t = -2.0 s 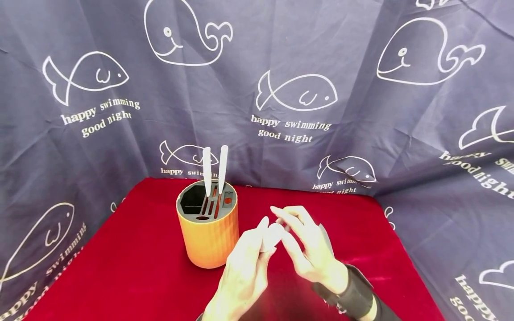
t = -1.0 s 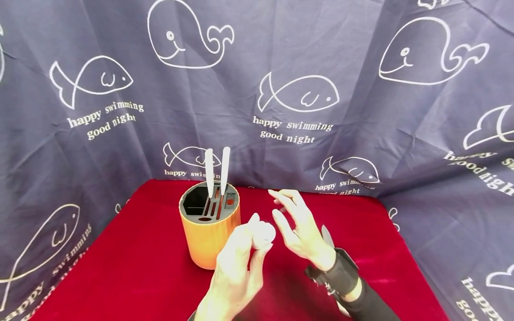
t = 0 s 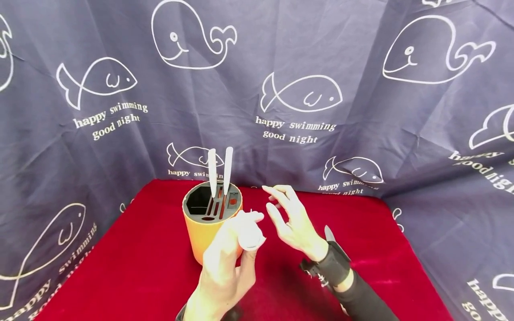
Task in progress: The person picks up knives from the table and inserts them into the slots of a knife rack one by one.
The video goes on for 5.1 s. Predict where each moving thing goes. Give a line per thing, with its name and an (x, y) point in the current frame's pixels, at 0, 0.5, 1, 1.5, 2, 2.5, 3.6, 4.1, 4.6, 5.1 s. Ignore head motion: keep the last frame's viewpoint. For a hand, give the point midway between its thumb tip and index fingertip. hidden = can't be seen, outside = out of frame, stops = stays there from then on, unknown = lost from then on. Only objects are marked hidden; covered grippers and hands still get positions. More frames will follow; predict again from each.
white-handled knife: (249, 230) (236, 234) (221, 237) (211, 235) (204, 232) (200, 227) (204, 206) (207, 197) (212, 194) (216, 190)
left hand: (254, 242) (244, 236) (235, 229) (226, 228) (218, 227) (211, 230) (202, 210) (206, 200) (209, 194) (214, 188)
right hand: (262, 200) (258, 200) (252, 199) (243, 197) (233, 196) (226, 203) (229, 201) (229, 202) (229, 209) (230, 207)

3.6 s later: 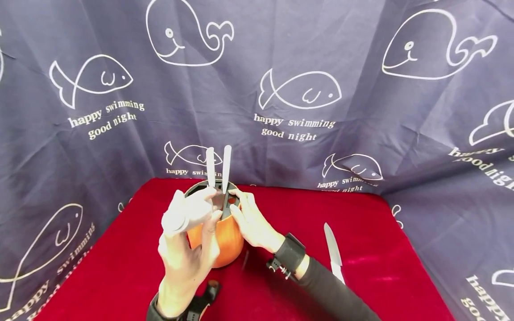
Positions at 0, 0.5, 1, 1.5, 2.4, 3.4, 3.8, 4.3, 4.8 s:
white-handled knife: (201, 207) (205, 198) (210, 194) (214, 190) (216, 186) stops
left hand: (198, 211) (204, 200) (206, 194) (212, 188) (214, 185) stops

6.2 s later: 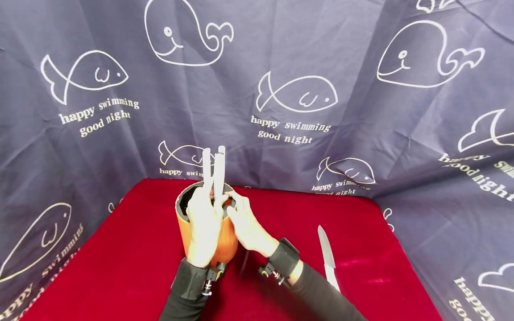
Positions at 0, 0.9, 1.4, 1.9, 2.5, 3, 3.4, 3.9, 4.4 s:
left hand: (216, 190) (215, 188) (229, 196) (255, 219) (271, 245) (277, 256) (282, 263) (290, 278) (294, 283)
right hand: (224, 202) (230, 197) (271, 189) (300, 197) (321, 217) (329, 233) (329, 244) (324, 262) (325, 275)

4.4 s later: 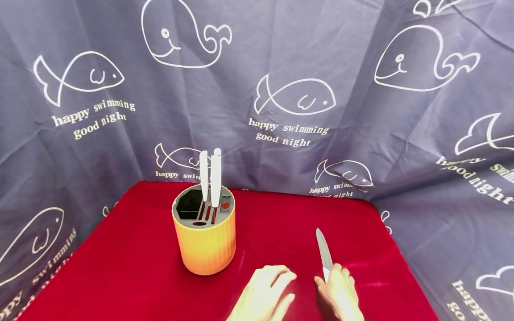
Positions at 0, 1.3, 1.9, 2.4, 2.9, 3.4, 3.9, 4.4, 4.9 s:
white-handled knife: (328, 267) (328, 267) (332, 265) (334, 258) (339, 251) (338, 238) (336, 228) (324, 226) (316, 224)
left hand: (293, 288) (291, 287) (291, 287) (291, 288) (291, 288) (288, 283) (286, 272) (283, 261) (283, 254)
right hand: (324, 279) (333, 288) (337, 281) (341, 273) (346, 255) (349, 241) (348, 232) (339, 227) (328, 224)

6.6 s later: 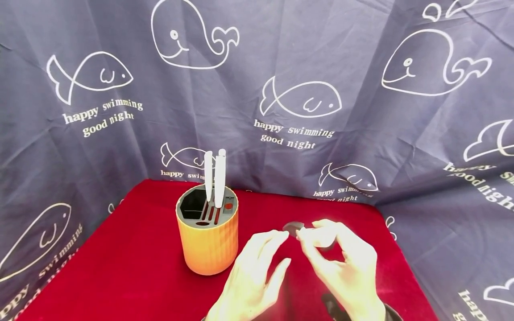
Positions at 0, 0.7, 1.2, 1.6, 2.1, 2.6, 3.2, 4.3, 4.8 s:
white-handled knife: (305, 234) (298, 243) (294, 246) (289, 252) (286, 258) (284, 262) (272, 252) (241, 236) (231, 233)
left hand: (288, 251) (288, 254) (286, 256) (288, 261) (284, 271) (279, 270) (269, 261) (242, 245) (233, 241)
right hand: (304, 235) (299, 250) (290, 255) (286, 266) (275, 266) (270, 270) (267, 257) (238, 207) (227, 209)

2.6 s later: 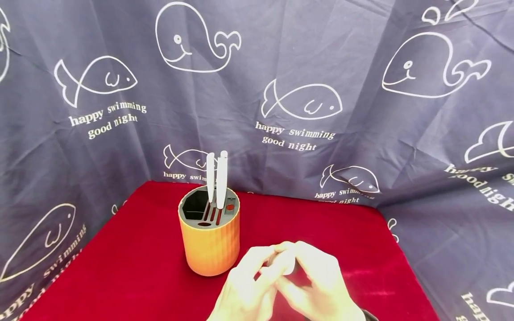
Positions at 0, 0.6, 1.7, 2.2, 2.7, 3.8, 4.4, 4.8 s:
white-handled knife: (284, 261) (273, 251) (242, 234) (232, 231) (227, 237) (208, 215) (207, 204) (205, 201)
left hand: (279, 268) (270, 260) (243, 244) (234, 239) (230, 244) (214, 220) (208, 204) (202, 201)
right hand: (270, 268) (267, 256) (240, 207) (229, 210) stops

